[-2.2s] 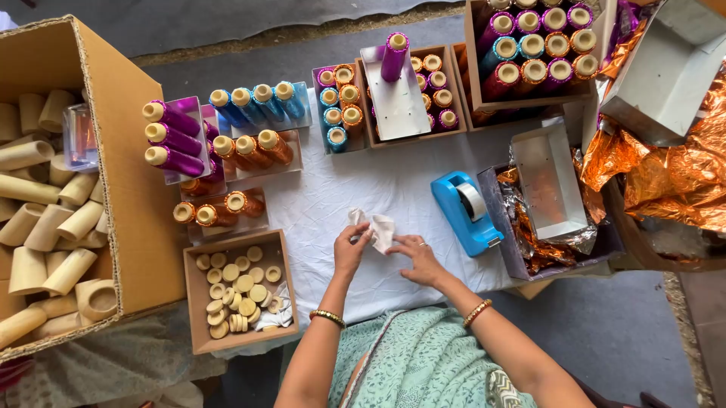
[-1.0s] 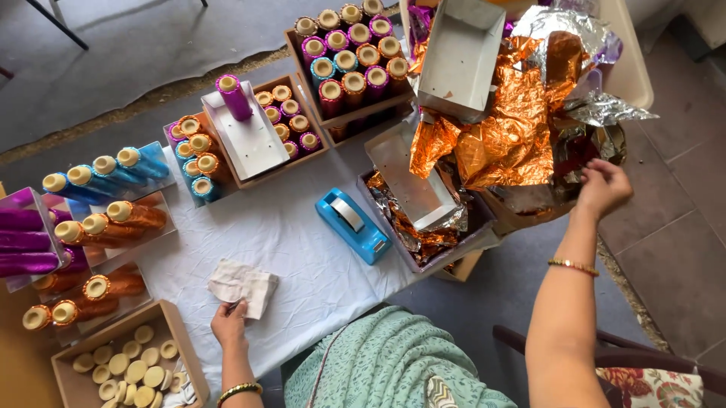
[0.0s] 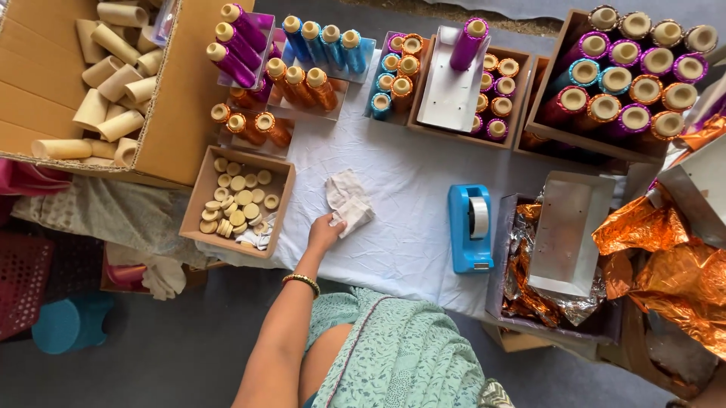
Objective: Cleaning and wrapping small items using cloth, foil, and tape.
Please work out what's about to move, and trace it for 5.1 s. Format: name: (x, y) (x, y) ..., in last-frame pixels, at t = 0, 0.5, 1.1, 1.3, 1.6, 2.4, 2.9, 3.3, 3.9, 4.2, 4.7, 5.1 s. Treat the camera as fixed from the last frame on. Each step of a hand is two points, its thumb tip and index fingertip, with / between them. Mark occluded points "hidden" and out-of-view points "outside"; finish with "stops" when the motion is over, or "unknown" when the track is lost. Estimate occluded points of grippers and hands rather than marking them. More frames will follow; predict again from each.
white cloth rag: (349, 201) (355, 200) (366, 190) (365, 182) (365, 184) (395, 188) (393, 190) (388, 191) (393, 218) (395, 226) (386, 198) (398, 202)
short hollow wooden cylinder: hidden hidden (392, 199) (392, 202) hidden hidden hidden hidden hidden hidden hidden (378, 206)
left hand: (346, 223)/(341, 221) (348, 197)/(344, 201) (374, 225)/(372, 209) (377, 224)/(383, 208) (395, 213)/(401, 197) (391, 209)/(389, 206) (392, 210)/(397, 198) (391, 211)/(393, 204) (388, 198)/(393, 204) (395, 203)/(396, 212) (394, 200)/(395, 206) (372, 194)/(388, 199)

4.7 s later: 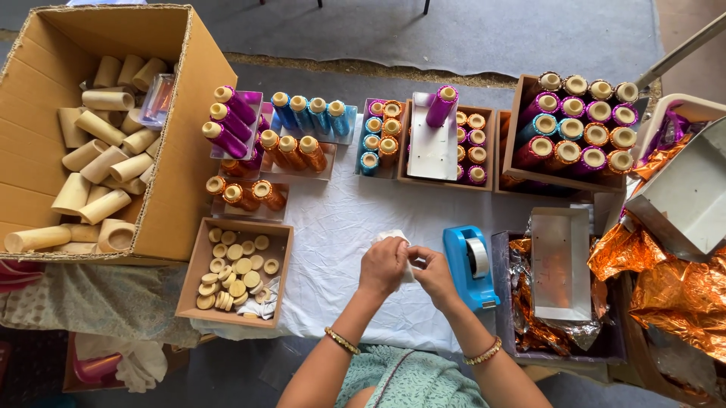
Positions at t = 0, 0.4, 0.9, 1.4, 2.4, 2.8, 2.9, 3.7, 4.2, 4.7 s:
white cloth rag: (395, 241) (400, 243) (371, 249) (362, 235) (396, 237) (390, 242) (391, 246) (399, 264) (380, 268) (384, 240)
left hand: (404, 243)/(403, 248) (374, 238)/(390, 241) (351, 252)/(360, 247) (360, 235)/(360, 233) (395, 259)/(396, 233) (391, 272)/(395, 246) (393, 274)/(394, 247) (395, 282)/(395, 260) (395, 286)/(393, 265) (381, 261)/(384, 242)
right hand: (403, 267)/(400, 256) (391, 268)/(388, 262) (389, 246)/(389, 240) (394, 257)/(394, 253) (399, 259)/(399, 254) (400, 267)/(399, 261) (397, 270)/(398, 264) (395, 274)/(392, 270) (393, 277)/(390, 271) (393, 254)/(390, 249)

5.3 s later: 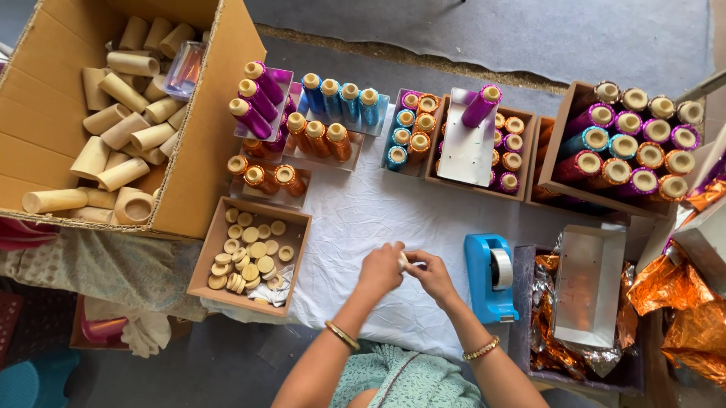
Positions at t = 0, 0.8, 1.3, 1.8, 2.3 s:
white cloth rag: (403, 260) (390, 259) (385, 215) (424, 233) (406, 266)
short hollow wooden cylinder: hidden (410, 241) (414, 242) (413, 251) (411, 261)
left hand: (407, 278)/(408, 254) (388, 260)/(389, 246) (399, 240)/(400, 223) (417, 255)/(424, 246) (398, 246)/(402, 242)
right hand: (405, 265)/(401, 258) (413, 254)/(408, 251) (407, 254)/(416, 232) (415, 256)/(418, 242) (403, 267)/(408, 252)

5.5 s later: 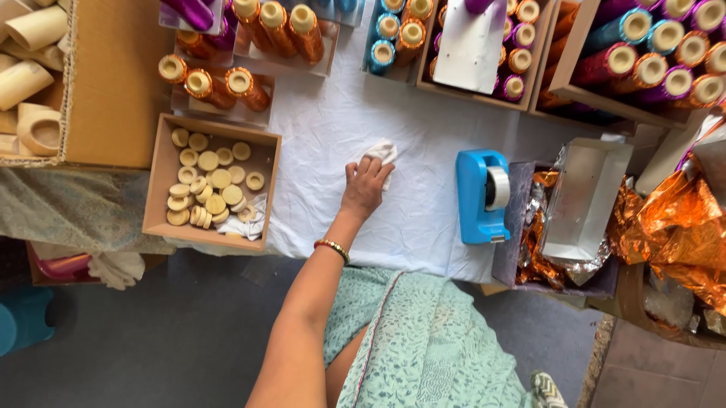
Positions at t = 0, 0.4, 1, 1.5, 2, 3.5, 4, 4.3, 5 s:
white cloth rag: (381, 155) (382, 150) (378, 176) (369, 166) (392, 160) (369, 185) (371, 161) (356, 176) (365, 191)
short hollow wooden cylinder: hidden hidden (386, 171) (379, 171) hidden hidden hidden (401, 167) (401, 167)
left hand: (378, 178)/(391, 165) (378, 180)/(393, 162) (377, 165)/(377, 151) (369, 161)/(361, 143) (371, 185)/(380, 145) (357, 192)/(360, 153) (340, 178)/(335, 151) (317, 170)/(349, 159) (361, 191)/(358, 174)

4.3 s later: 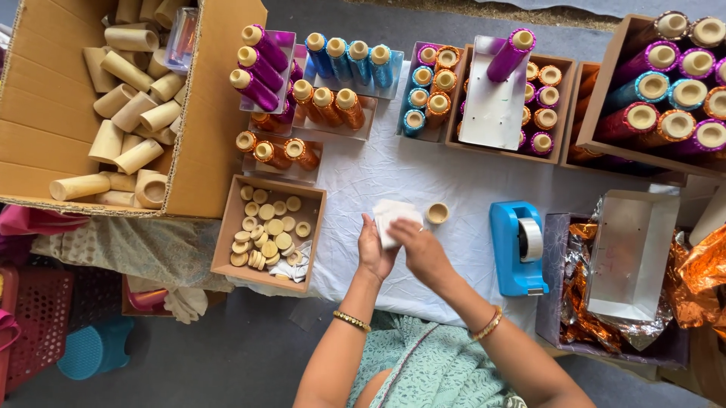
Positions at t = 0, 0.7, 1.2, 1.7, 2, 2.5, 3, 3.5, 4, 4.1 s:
white cloth rag: (396, 220) (405, 235) (391, 212) (381, 204) (434, 214) (442, 214) (433, 211) (429, 203) (438, 212) (434, 214)
left hand: (362, 215)/(391, 206) (402, 235)/(400, 219) (392, 232)/(391, 217) (381, 206)/(370, 202) (426, 226)/(430, 203) (432, 223)/(441, 197) (430, 226)/(432, 193) (430, 224)/(441, 195) (436, 206)/(444, 196) (432, 207)/(440, 195)
right hand: (409, 240)/(391, 230) (427, 231)/(431, 213) (441, 231)/(441, 212) (436, 211)/(438, 211) (441, 215)/(438, 209) (441, 222)/(439, 221) (435, 224)/(433, 218) (440, 215)/(440, 212) (439, 223)/(439, 218) (438, 224)/(438, 219)

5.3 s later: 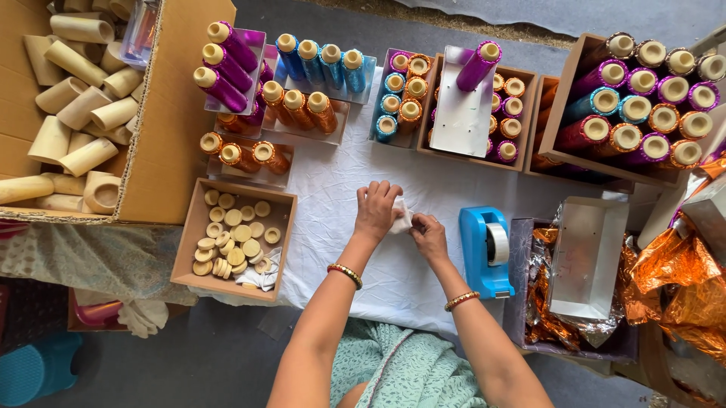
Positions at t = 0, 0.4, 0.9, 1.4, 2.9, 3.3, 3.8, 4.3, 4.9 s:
white cloth rag: (399, 215) (389, 217) (408, 229) (409, 226) (407, 222) (386, 232) (381, 232) (383, 210) (384, 211)
left hand: (402, 212)/(401, 197) (399, 237)/(404, 216) (408, 241)/(412, 214) (410, 235)/(410, 216) (406, 229)/(409, 216) (377, 216)/(388, 211) (362, 224)/(366, 216) (393, 227)/(380, 202) (389, 221)/(385, 201)
right hand: (407, 229)/(410, 220) (408, 230)/(408, 221) (410, 233)/(409, 224) (404, 239)/(404, 232) (404, 239)/(407, 229) (397, 230)/(397, 225) (386, 233)/(392, 211) (392, 219)/(383, 211) (390, 216)/(384, 209)

